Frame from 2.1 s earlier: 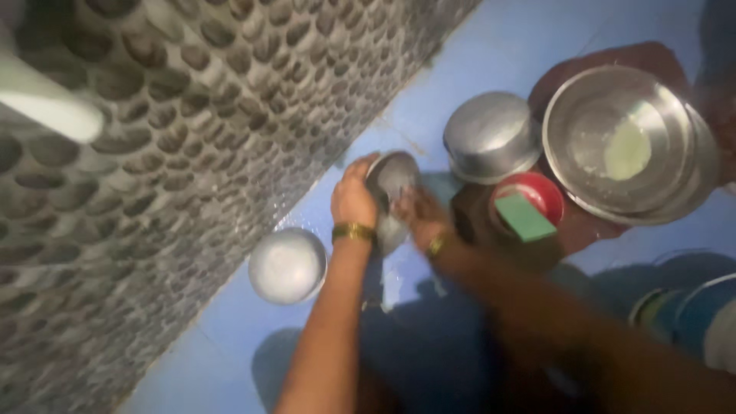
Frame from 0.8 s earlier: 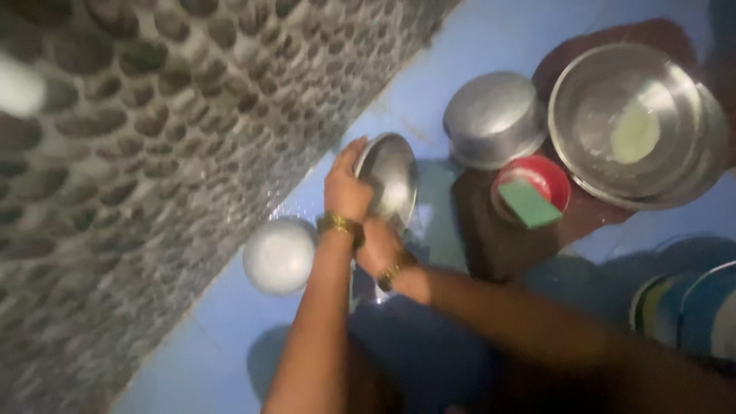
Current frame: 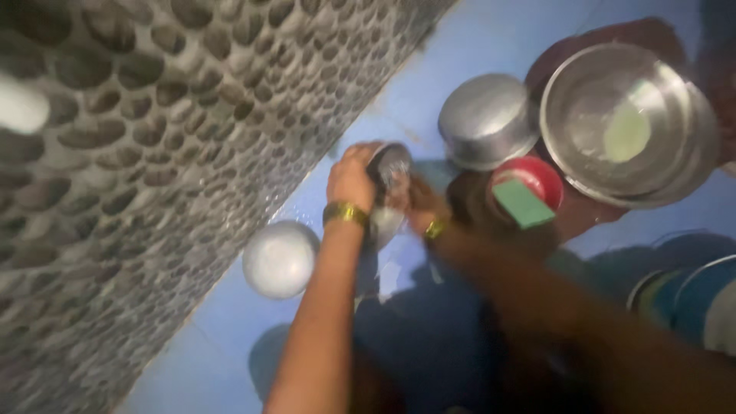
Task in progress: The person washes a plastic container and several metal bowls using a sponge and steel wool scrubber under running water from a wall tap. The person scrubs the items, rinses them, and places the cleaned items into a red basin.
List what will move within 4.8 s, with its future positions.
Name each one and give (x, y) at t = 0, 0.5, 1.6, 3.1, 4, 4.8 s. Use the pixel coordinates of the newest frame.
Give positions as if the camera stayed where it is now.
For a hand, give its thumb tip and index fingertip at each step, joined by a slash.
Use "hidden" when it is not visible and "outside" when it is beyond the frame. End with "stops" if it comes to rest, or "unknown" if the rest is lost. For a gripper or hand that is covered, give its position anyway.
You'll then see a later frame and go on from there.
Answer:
steel wool scrubber: (394, 173) (400, 215) (386, 225) (403, 222) hidden (394, 235)
left hand: (367, 168)/(384, 142) (363, 171)/(380, 142) (359, 182)/(372, 149) (366, 165)/(381, 146) (368, 173)/(385, 146) (389, 178)/(388, 141)
right hand: (385, 232)/(372, 214) (392, 233)/(382, 233) (389, 235)/(371, 220) (392, 235)/(390, 220) (386, 249)/(378, 240) (388, 258)/(388, 247)

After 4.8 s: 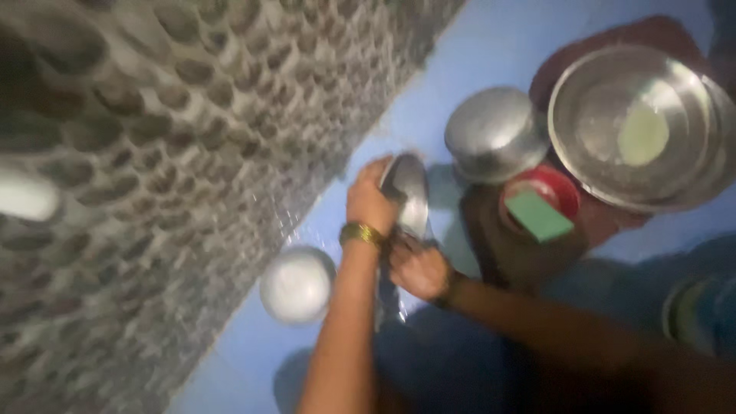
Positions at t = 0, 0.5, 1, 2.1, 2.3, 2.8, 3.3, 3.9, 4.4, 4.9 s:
shallow aluminium bowl: (405, 198) (398, 203) (403, 193) (396, 214) (397, 189) (403, 195) (398, 206) (395, 208) (394, 207) (390, 219)
steel wool scrubber: (401, 241) (401, 230) hidden (400, 181) (401, 198) (402, 244) (393, 254) (401, 209) (392, 196) (381, 180)
left hand: (391, 187)/(387, 150) (364, 181)/(375, 155) (364, 170)/(376, 154) (369, 181)/(385, 158) (372, 175)/(387, 152) (373, 174)/(382, 155) (374, 189)/(384, 158) (367, 194)/(377, 159) (367, 193)/(376, 161) (367, 195)/(373, 166)
right hand: (397, 265)/(396, 254) (398, 253)/(393, 241) (389, 271)/(383, 255) (412, 225)/(404, 217) (394, 264)/(392, 264) (388, 284)/(387, 269) (390, 264)/(381, 258) (385, 267)/(378, 261) (387, 254)/(381, 234) (400, 223)/(387, 203)

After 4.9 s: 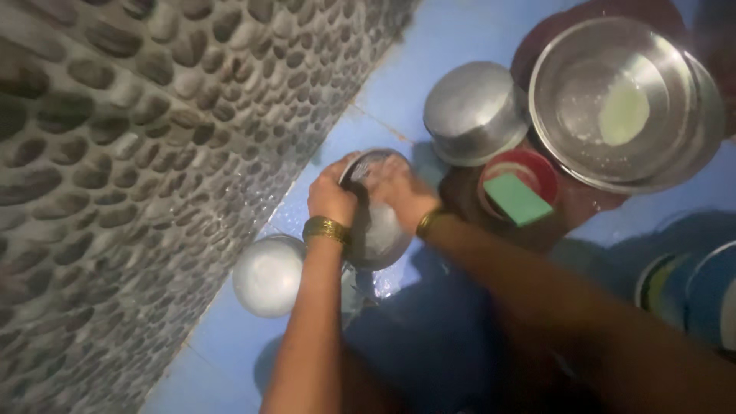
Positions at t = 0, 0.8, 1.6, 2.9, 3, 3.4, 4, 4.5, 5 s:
shallow aluminium bowl: (375, 214) (379, 221) (368, 207) (382, 250) (382, 239) (383, 245) (373, 263) (399, 238) (377, 285)
steel wool scrubber: (367, 174) (366, 183) hidden hidden hidden (417, 201) (425, 190) (433, 179) (411, 201)
left hand: (351, 189)/(357, 159) (351, 194)/(351, 166) (331, 202)/(318, 175) (291, 245)/(311, 238) (297, 245)/(314, 238) (309, 257)/(320, 244) (319, 240)/(334, 239) (321, 244)/(337, 243) (322, 253)/(335, 251)
right hand: (386, 218)/(372, 197) (395, 219)/(370, 203) (389, 270)/(369, 249) (318, 177)/(336, 159) (338, 160)/(345, 151) (371, 107)/(370, 133) (342, 149)/(349, 144) (370, 75)/(396, 122) (365, 118)/(375, 123)

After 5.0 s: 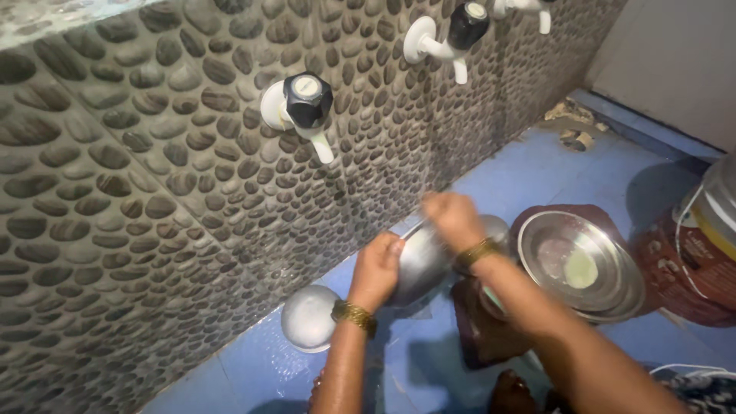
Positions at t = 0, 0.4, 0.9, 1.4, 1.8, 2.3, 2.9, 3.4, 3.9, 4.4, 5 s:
shallow aluminium bowl: (421, 263) (419, 267) (430, 247) (442, 251) (430, 256) (398, 241) (393, 252) (399, 247) (372, 252) (366, 248) (348, 236)
steel wool scrubber: (455, 202) (448, 203) (440, 205) (462, 206) (451, 209) (436, 229) (390, 234) (505, 287) (498, 294) stops
left hand: (402, 236)/(403, 244) (405, 235)/(401, 243) (405, 231)/(407, 237) (410, 237)/(412, 244) (395, 241)/(398, 244) (352, 240)/(369, 244) (358, 237)/(373, 248) (358, 228)/(367, 242) (344, 233)/(348, 246) (339, 227)/(346, 241) (325, 219)/(343, 238)
right hand: (430, 193)/(431, 200) (429, 193)/(435, 203) (436, 182)/(441, 191) (446, 181)/(448, 200) (441, 188)/(441, 188) (426, 202)/(422, 201) (394, 221)/(393, 214) (502, 260)/(507, 266) (408, 161)/(408, 155) (311, 120)/(304, 75) (346, 235)/(344, 211)

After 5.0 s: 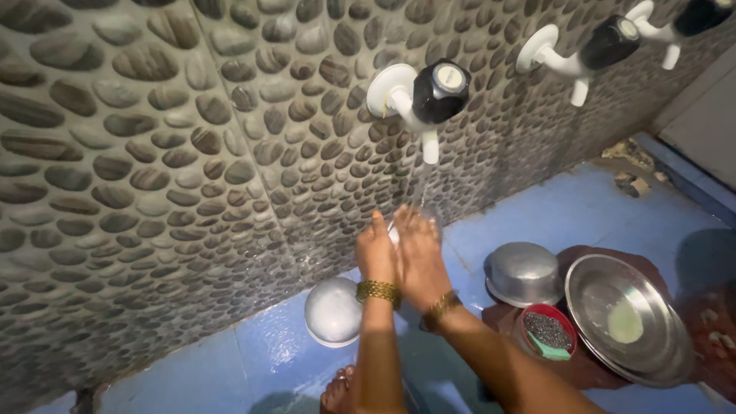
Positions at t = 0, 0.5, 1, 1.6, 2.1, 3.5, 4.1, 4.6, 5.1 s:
shallow aluminium bowl: (397, 239) (405, 236) (410, 241) (406, 239) (408, 270) (421, 273) (403, 255) (436, 276) (440, 270)
left hand: (379, 217)/(390, 239) (383, 222)/(383, 245) (368, 222)/(370, 252) (343, 225)/(363, 228) (380, 222)/(375, 251) (383, 222)/(387, 227) (363, 246)/(368, 219) (386, 245)/(384, 249) (388, 243)/(389, 251)
right hand: (404, 240)/(408, 214) (418, 215)/(418, 196) (447, 207)/(446, 198) (460, 198)/(446, 207) (404, 232)/(403, 228) (426, 274)/(424, 267) (440, 279)/(425, 261) (432, 113)/(449, 60) (466, 144)/(473, 106)

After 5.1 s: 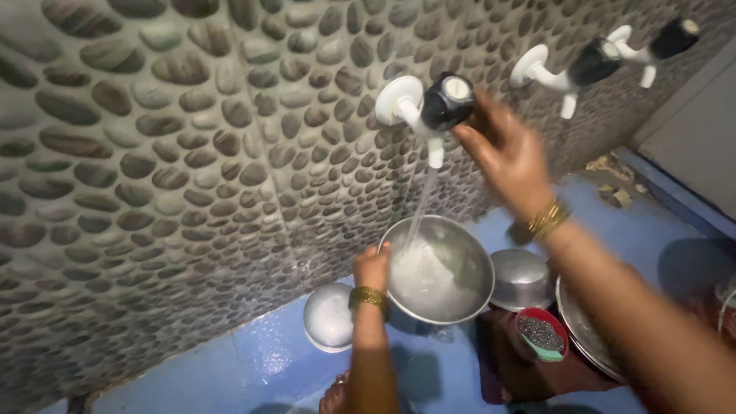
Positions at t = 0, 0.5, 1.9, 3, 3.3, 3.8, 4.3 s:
shallow aluminium bowl: (437, 270) (421, 269) (434, 282) (418, 268) (406, 283) (420, 284) (427, 279)
left hand: (387, 245)/(387, 253) (377, 250)/(376, 250) (388, 284)/(387, 277) (397, 244)/(395, 259) (393, 233)/(403, 242) (424, 276)/(417, 270) (425, 250)/(422, 247)
right hand: (462, 146)/(467, 111) (416, 303)/(412, 272) (460, 332)/(440, 314) (433, 223)/(426, 212) (397, 249)/(398, 223) (427, 238)/(423, 232) (473, 123)/(464, 97)

